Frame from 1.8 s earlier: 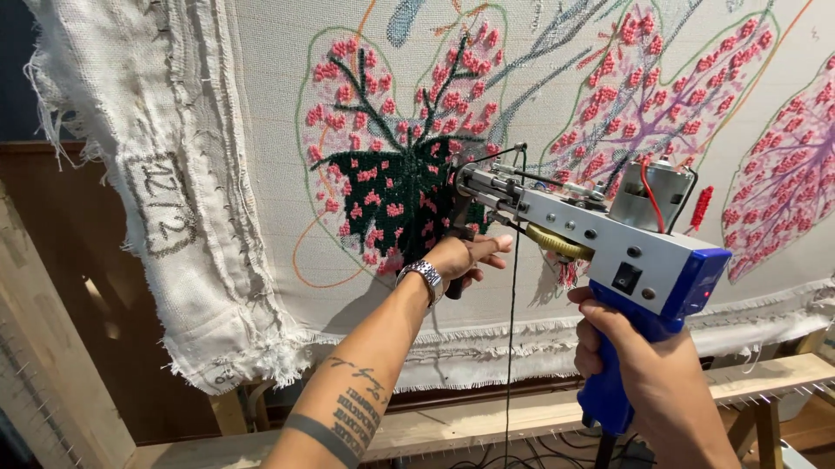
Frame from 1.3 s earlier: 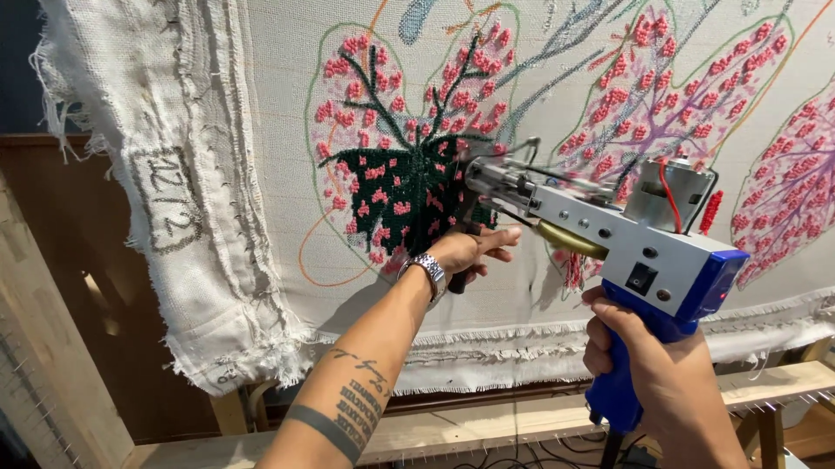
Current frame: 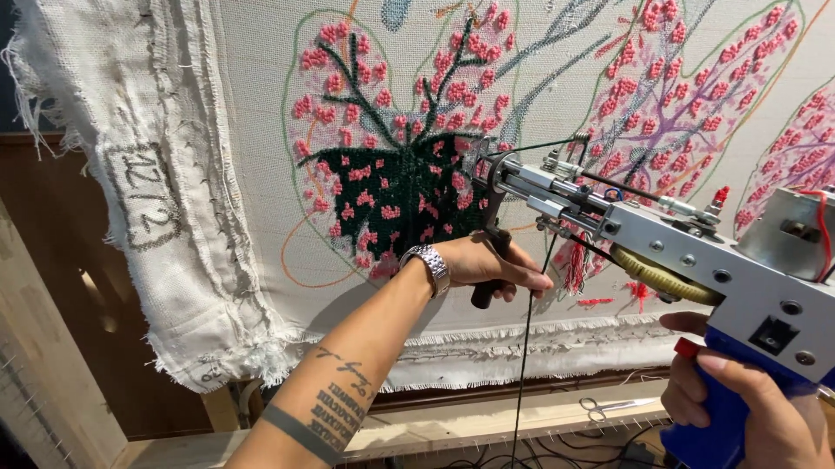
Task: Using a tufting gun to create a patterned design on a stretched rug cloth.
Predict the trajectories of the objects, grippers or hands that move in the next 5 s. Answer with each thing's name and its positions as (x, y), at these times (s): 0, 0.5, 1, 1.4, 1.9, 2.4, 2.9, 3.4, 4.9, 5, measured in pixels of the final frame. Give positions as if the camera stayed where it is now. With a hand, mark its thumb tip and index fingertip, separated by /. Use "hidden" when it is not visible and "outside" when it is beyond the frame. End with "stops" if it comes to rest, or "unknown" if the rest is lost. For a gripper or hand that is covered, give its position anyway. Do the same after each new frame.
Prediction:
blue and silver tufting gun: (711, 280) (665, 276) (648, 271) (622, 255) (618, 250) (629, 245) (624, 237) (668, 252) (687, 252) (680, 251)
dark green yarn strand: (530, 309) (510, 305) (520, 306) (523, 295) (520, 290) (530, 286) (520, 283) (547, 284) (522, 303) (524, 303)
left hand: (545, 283)/(538, 292) (522, 285)/(521, 294) (520, 275)/(522, 281) (519, 243)/(516, 247) (514, 231)/(514, 236) (530, 222)/(524, 232) (525, 208)/(525, 225) (528, 225)/(549, 228) (531, 282)/(537, 291) (531, 278)/(538, 285)
right hand: (707, 361)/(673, 329) (653, 348)/(627, 323) (632, 345)/(615, 319) (594, 326)/(588, 310) (593, 321)/(585, 310) (627, 312)/(620, 292) (624, 300)/(629, 282) (660, 326)/(651, 295) (686, 334)/(663, 309) (676, 328)/(659, 305)

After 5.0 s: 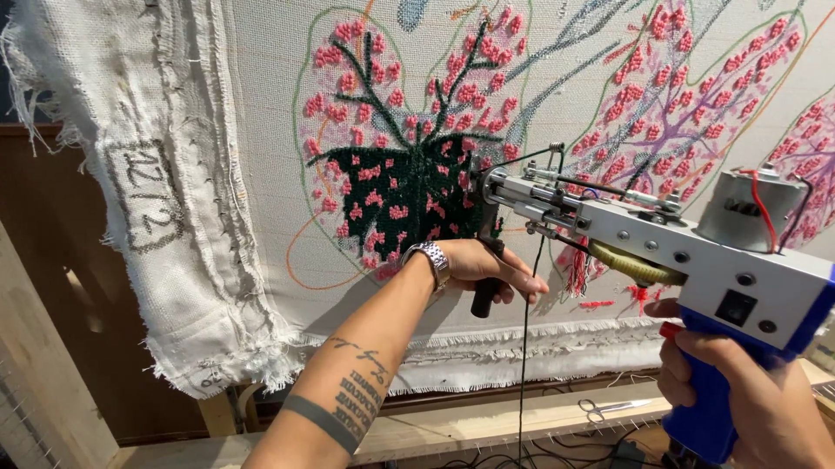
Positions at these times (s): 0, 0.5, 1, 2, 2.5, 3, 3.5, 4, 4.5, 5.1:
blue and silver tufting gun: (684, 261) (637, 262) (643, 257) (647, 242) (682, 250) (740, 261) (727, 270) (689, 259) (638, 260) (643, 249)
dark green yarn strand: (526, 310) (530, 300) (535, 295) (535, 288) (555, 286) (576, 303) (556, 311) (555, 306) (554, 301) (540, 287)
left hand: (533, 285)/(539, 292) (528, 246)/(527, 252) (532, 236)/(531, 241) (536, 216)/(540, 227) (546, 237)/(558, 218) (577, 252)/(591, 264) (560, 286)/(567, 297) (546, 271)/(553, 285) (530, 239)/(532, 253) (529, 223)/(533, 237)
right hand: (681, 337)/(662, 314) (623, 334)/(611, 322) (627, 331)/(613, 320) (641, 315)/(635, 301) (677, 332)/(661, 294) (752, 354)/(720, 322) (731, 353)/(703, 324) (688, 335)/(665, 311) (621, 330)/(610, 321) (628, 320)/(615, 312)

